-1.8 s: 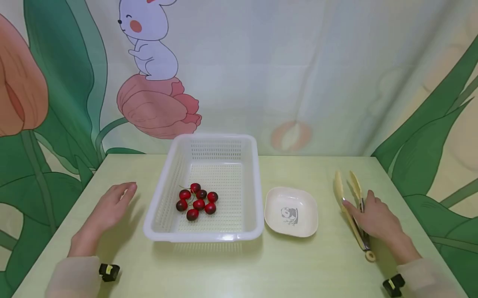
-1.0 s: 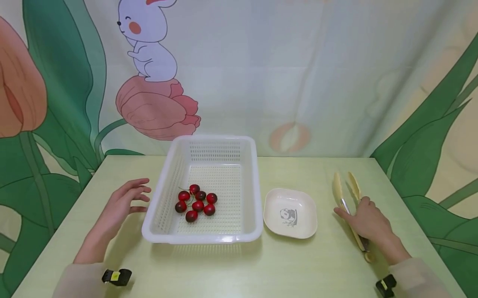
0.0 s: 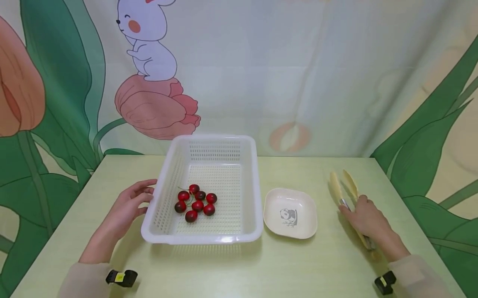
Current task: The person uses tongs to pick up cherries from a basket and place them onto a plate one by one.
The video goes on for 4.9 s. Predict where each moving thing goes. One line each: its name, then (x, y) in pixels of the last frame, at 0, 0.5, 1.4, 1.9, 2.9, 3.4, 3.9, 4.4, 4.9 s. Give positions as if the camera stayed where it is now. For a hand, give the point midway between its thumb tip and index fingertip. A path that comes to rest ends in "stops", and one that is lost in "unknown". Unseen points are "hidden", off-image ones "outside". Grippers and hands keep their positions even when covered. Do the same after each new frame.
cream-colored kitchen tongs: (352, 209) (349, 202) (338, 185) (324, 175) (276, 172) (254, 177) (247, 183) (244, 185) (243, 188)
right hand: (332, 201) (330, 193) (317, 179) (304, 169) (261, 169) (242, 175) (236, 182) (235, 186) (234, 189)

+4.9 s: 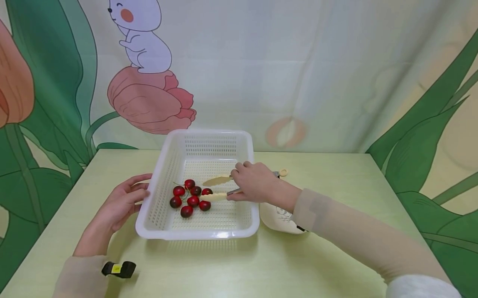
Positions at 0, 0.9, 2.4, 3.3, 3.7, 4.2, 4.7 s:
cream-colored kitchen tongs: (239, 184) (234, 187) (248, 176) (283, 175) (302, 181) (309, 199) (308, 197)
red cherry: (207, 192) (208, 191) (210, 168) (246, 160) (267, 165) (276, 187) (275, 188)
right hand: (230, 184) (226, 188) (237, 174) (267, 174) (285, 181) (292, 196) (291, 194)

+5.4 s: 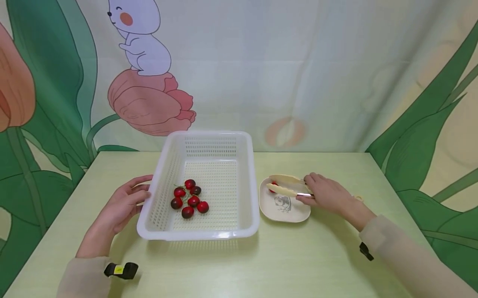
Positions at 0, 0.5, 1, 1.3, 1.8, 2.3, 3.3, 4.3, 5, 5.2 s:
cream-colored kitchen tongs: (307, 190) (305, 178) (289, 170) (276, 172) (253, 177) (238, 185) (232, 194) (238, 186) (250, 176) (257, 173)
red cherry: (202, 207) (202, 207) (202, 207) (202, 207) (202, 207) (202, 207) (206, 203) (206, 191) (216, 177) (221, 171)
right hand: (290, 188) (288, 178) (275, 173) (264, 174) (243, 178) (228, 184) (226, 194) (229, 185) (241, 178) (247, 176)

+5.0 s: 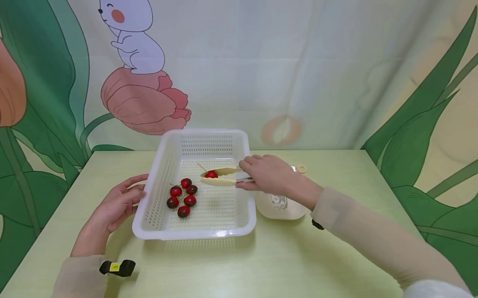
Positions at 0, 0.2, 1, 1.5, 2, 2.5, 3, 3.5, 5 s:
cream-colored kitchen tongs: (246, 175) (253, 172) (290, 171) (304, 184) (310, 190) (309, 189) (308, 184) (301, 177) (255, 174)
red cherry: (211, 175) (217, 170) (255, 162) (272, 174) (279, 180) (280, 188) (276, 197) stops
right hand: (237, 176) (243, 174) (273, 173) (286, 184) (291, 188) (292, 188) (289, 184) (283, 177) (243, 175)

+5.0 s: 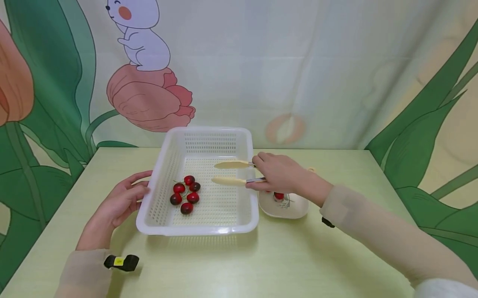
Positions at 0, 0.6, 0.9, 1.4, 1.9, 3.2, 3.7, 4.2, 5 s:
cream-colored kitchen tongs: (258, 172) (243, 170) (234, 169) (225, 168) (217, 172) (220, 172) (222, 172) (228, 168) (239, 167)
red cherry: (189, 180) (189, 180) (189, 180) (189, 180) (189, 180) (184, 177) (184, 176) (186, 170) (196, 166)
dark red cherry: (195, 186) (195, 186) (195, 186) (195, 186) (195, 186) (195, 178) (195, 178) (198, 172) (208, 168)
right hand: (247, 174) (233, 171) (224, 170) (216, 169) (210, 174) (214, 176) (214, 174) (219, 171) (231, 170)

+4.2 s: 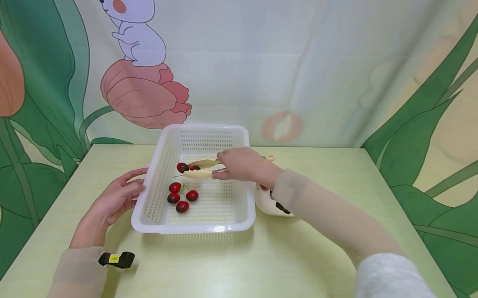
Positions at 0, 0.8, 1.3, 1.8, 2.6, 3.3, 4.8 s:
cream-colored kitchen tongs: (224, 166) (236, 164) (243, 165) (250, 166) (265, 165) (282, 167) (313, 187)
red cherry: (182, 167) (192, 163) (198, 163) (203, 161) (219, 158) (239, 153) (275, 171)
dark red cherry: (194, 170) (204, 166) (210, 166) (217, 165) (231, 162) (249, 159) (280, 185)
right hand: (216, 169) (228, 168) (235, 169) (240, 169) (252, 169) (267, 169) (295, 187)

